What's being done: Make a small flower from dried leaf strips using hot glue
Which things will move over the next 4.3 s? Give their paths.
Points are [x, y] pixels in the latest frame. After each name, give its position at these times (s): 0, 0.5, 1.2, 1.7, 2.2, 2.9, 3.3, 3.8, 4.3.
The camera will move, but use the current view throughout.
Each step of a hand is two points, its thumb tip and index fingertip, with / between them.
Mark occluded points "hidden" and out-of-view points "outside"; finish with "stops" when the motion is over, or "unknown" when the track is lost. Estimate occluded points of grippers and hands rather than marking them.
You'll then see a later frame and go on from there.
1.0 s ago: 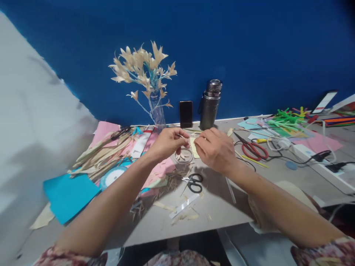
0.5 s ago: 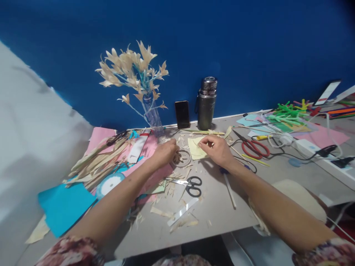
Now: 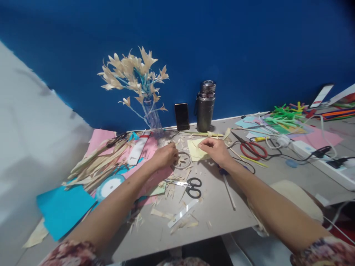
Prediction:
small dried leaf flower: [174, 145] [173, 142] [167, 148] [166, 147] [175, 154] stops
dried leaf petal strip: [202, 145] [201, 147] [175, 160] [177, 181] [177, 155] hidden hidden hidden hidden
left hand: [174, 159]/[176, 161] [176, 150]/[172, 151] [171, 157]/[168, 159] [171, 155]/[168, 157] [178, 163]/[176, 163] [181, 164]/[180, 163] [180, 161]/[180, 165] [179, 164]/[179, 168] [176, 164]/[175, 167]
right hand: [199, 146]/[201, 148] [198, 146]/[200, 149] [174, 160]/[177, 160] [173, 177]/[175, 178] [179, 153]/[181, 155] [184, 155]/[183, 157] [184, 155]/[183, 158] [182, 156]/[181, 159] [180, 156]/[181, 159]

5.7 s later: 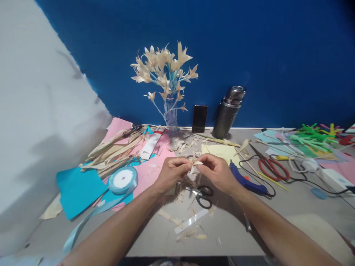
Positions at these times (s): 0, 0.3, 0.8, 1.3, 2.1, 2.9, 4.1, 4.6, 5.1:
left hand: [193, 166]/[190, 173] [196, 168]/[193, 175] [196, 167]/[191, 172] [195, 164]/[192, 170] [198, 168]/[198, 173] [195, 168]/[193, 176] [196, 173]/[195, 179] [197, 175]/[197, 180] [193, 173]/[193, 175]
right hand: [197, 166]/[198, 167] [200, 167]/[200, 167] [198, 166]/[197, 168] [198, 166]/[198, 168] [199, 165]/[202, 167] [200, 170]/[198, 170] [203, 171]/[201, 174] [202, 171]/[202, 176] [201, 173]/[198, 177]

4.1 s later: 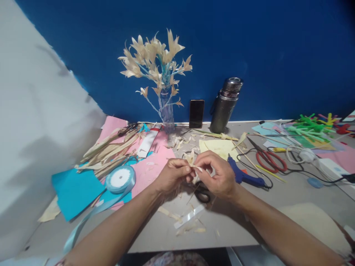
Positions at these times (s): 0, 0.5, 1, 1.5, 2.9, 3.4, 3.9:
left hand: [193, 169]/[192, 175] [193, 171]/[194, 177] [190, 170]/[190, 171] [192, 167]/[192, 168] [195, 164]/[191, 167] [196, 174]/[192, 176] [195, 171]/[191, 173]
right hand: [199, 168]/[197, 171] [199, 168]/[198, 172] [198, 169]/[195, 174] [199, 167]/[196, 171] [195, 165]/[193, 163] [195, 170]/[194, 168] [196, 167]/[195, 168]

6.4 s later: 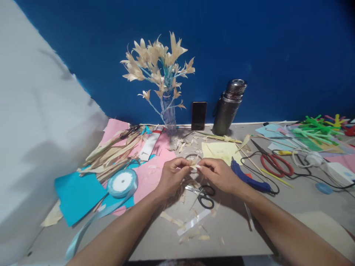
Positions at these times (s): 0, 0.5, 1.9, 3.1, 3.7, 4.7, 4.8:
small dried leaf flower: [194, 166] [193, 167] [196, 168] [192, 160] [180, 150] [174, 145] [174, 145]
left hand: [191, 169]/[191, 171] [194, 170]/[190, 171] [199, 173]/[193, 173] [193, 167]/[190, 168] [182, 156]/[179, 158] [175, 152]/[171, 153] [175, 152]/[171, 152]
right hand: [199, 167]/[200, 175] [199, 170]/[200, 177] [203, 163]/[200, 168] [204, 154]/[202, 167] [211, 148]/[213, 155] [194, 140]/[193, 140] [195, 139]/[195, 139]

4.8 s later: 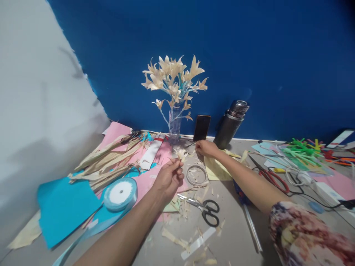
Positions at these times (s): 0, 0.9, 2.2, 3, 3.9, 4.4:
small dried leaf flower: [181, 154] [196, 168] [197, 169] [197, 168] [199, 172] [200, 173]
left hand: [182, 162]/[178, 162] [197, 173]/[192, 172] [194, 174]/[194, 173] [197, 172]/[194, 172] [198, 176]/[196, 175] [199, 178]/[197, 174]
right hand: [198, 150]/[197, 150] [195, 177]/[197, 180] [199, 175]/[202, 177] [203, 171]/[205, 172] [204, 172]/[203, 175] [204, 175]/[204, 178]

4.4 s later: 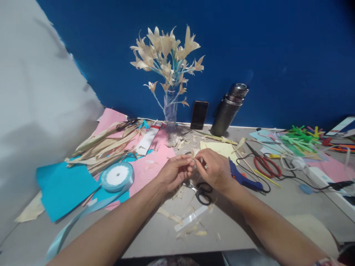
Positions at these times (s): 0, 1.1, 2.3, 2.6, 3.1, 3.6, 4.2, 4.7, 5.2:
small dried leaf flower: [193, 157] [186, 148] [195, 157] [195, 156] [196, 158] [195, 156] [193, 159] stops
left hand: [192, 162]/[190, 159] [192, 154]/[188, 159] [196, 158]/[193, 163] [196, 159]/[192, 164] [199, 161]/[195, 165] [196, 161]/[190, 164] [196, 168]/[192, 169] stops
right hand: [197, 159]/[197, 162] [198, 157]/[198, 161] [199, 157]/[199, 159] [199, 157]/[199, 160] [199, 158]/[199, 160] [203, 155]/[203, 155] [195, 164]/[193, 162] [197, 165]/[197, 166] [198, 165]/[196, 165]

